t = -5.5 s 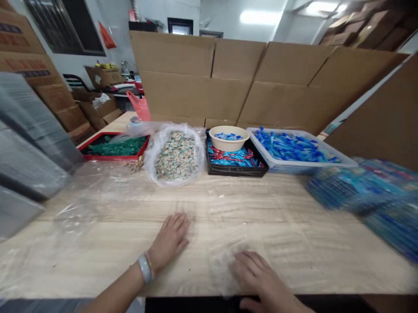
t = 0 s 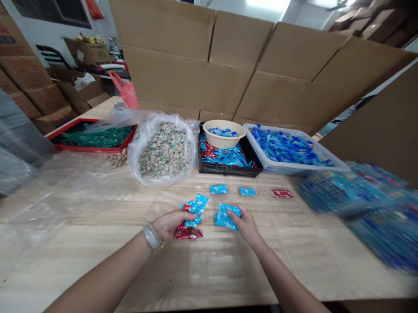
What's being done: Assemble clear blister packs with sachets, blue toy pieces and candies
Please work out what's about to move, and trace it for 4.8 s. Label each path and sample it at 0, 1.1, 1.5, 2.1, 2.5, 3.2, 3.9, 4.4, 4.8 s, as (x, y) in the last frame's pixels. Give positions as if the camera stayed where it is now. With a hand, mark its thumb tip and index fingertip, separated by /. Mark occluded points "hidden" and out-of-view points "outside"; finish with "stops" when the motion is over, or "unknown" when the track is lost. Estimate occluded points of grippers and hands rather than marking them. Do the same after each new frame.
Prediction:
red sachet: hidden hidden (280, 298) (290, 268) stops
blue sachet: hidden hidden hidden (243, 220) (262, 219) stops
blue sachet: hidden hidden hidden (264, 243) (256, 242) (281, 230) (305, 219) stops
blue sachet: hidden hidden hidden hidden hidden (211, 207) (314, 250) (387, 289) (361, 278)
red sachet: (188, 232) (192, 275) (235, 249) (281, 239) (269, 236) (212, 225) (304, 240) (322, 274) (330, 288)
left hand: (197, 216)/(197, 217) (202, 257)/(204, 245) (256, 259)/(247, 247) (307, 250)/(294, 245) (288, 250)/(280, 247) (224, 214)/(216, 217) (327, 258)/(312, 248) (335, 266)/(323, 267) (355, 303)/(332, 284)
right hand: (230, 209)/(230, 208) (230, 265)/(230, 255) (286, 276)/(282, 275) (297, 257)/(291, 248) (284, 244)/(278, 231) (232, 219)/(229, 217) (320, 243)/(313, 239) (393, 285)/(391, 294) (357, 284)/(345, 283)

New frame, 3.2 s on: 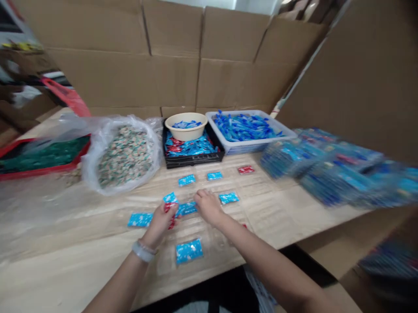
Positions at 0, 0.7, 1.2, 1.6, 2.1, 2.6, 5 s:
blue sachet: (245, 202) (263, 188) stops
blue sachet: (170, 199) (256, 211) (312, 223) (294, 222) (294, 222) hidden hidden
red sachet: (171, 216) (245, 205) (260, 228) (266, 237) (265, 255) (226, 250) hidden
left hand: (180, 203)/(177, 207) (261, 214)/(254, 209) (267, 218)/(263, 222) (279, 242)/(268, 234) (264, 252)/(258, 257) (219, 241)/(223, 248) unknown
right hand: (194, 205)/(192, 203) (259, 203)/(257, 202) (313, 219)/(314, 226) (285, 227)/(280, 229) (279, 235)/(272, 236) unknown

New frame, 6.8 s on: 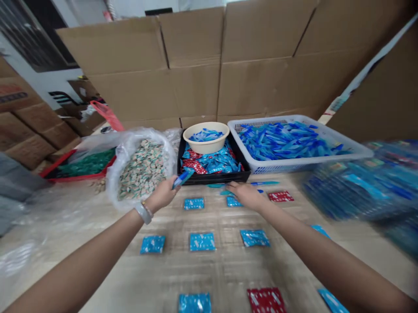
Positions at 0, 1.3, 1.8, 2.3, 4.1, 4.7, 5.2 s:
clear blister tray: (149, 239) (149, 239) (147, 234) (150, 230) hidden hidden hidden
blue and teal toy pen: (184, 177) (189, 189) stops
blue and teal toy pen: hidden (137, 222) (147, 223) (154, 215) hidden hidden hidden
blue and teal toy pen: hidden hidden (256, 259) (244, 263) stops
blue and teal toy pen: hidden hidden hidden hidden (312, 185) (290, 209) (290, 209)
blue and teal toy pen: hidden hidden hidden hidden hidden (276, 128) (266, 168)
left hand: (180, 185)/(181, 182) (169, 278)/(180, 259) (156, 244)/(156, 222) (149, 220)/(159, 211) unknown
right hand: (238, 192)/(228, 188) (234, 237)/(232, 229) (234, 270)/(231, 266) (252, 270)/(244, 256) (308, 183)/(298, 181) (325, 250)/(307, 236) (326, 262)/(304, 246)

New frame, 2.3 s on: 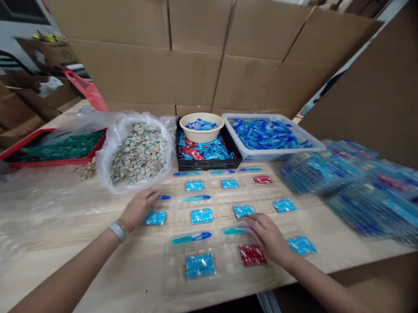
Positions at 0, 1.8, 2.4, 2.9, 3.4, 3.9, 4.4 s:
blue and teal toy pen: hidden (291, 168) (272, 188) stops
blue and teal toy pen: hidden hidden (283, 219) (279, 219) (275, 222) (276, 223) hidden
blue and teal toy pen: hidden hidden (268, 121) (259, 154) (250, 190) (239, 193) (239, 193)
right hand: (248, 232)/(241, 223) (288, 166)/(281, 165) (296, 214)/(284, 206) (295, 222)/(281, 213) (282, 228)/(274, 208) (263, 196)/(263, 183) (235, 180)/(236, 180)

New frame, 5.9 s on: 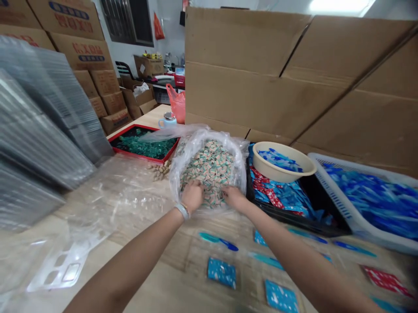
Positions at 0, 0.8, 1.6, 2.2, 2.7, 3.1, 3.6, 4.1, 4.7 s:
left hand: (204, 194)/(205, 190) (218, 188)/(217, 189) (218, 194)/(217, 190) (211, 186)/(216, 186) (213, 187)/(219, 188) (215, 191)/(219, 191) (215, 193)/(219, 192) (210, 185)/(212, 187) (219, 184)/(219, 172)
right hand: (225, 196)/(221, 196) (228, 195)/(224, 195) (226, 198)/(221, 197) (222, 194)/(217, 192) (221, 194)/(215, 190) (221, 194)/(216, 189) (220, 195)/(218, 191) (212, 192)/(213, 190) (218, 175)/(219, 178)

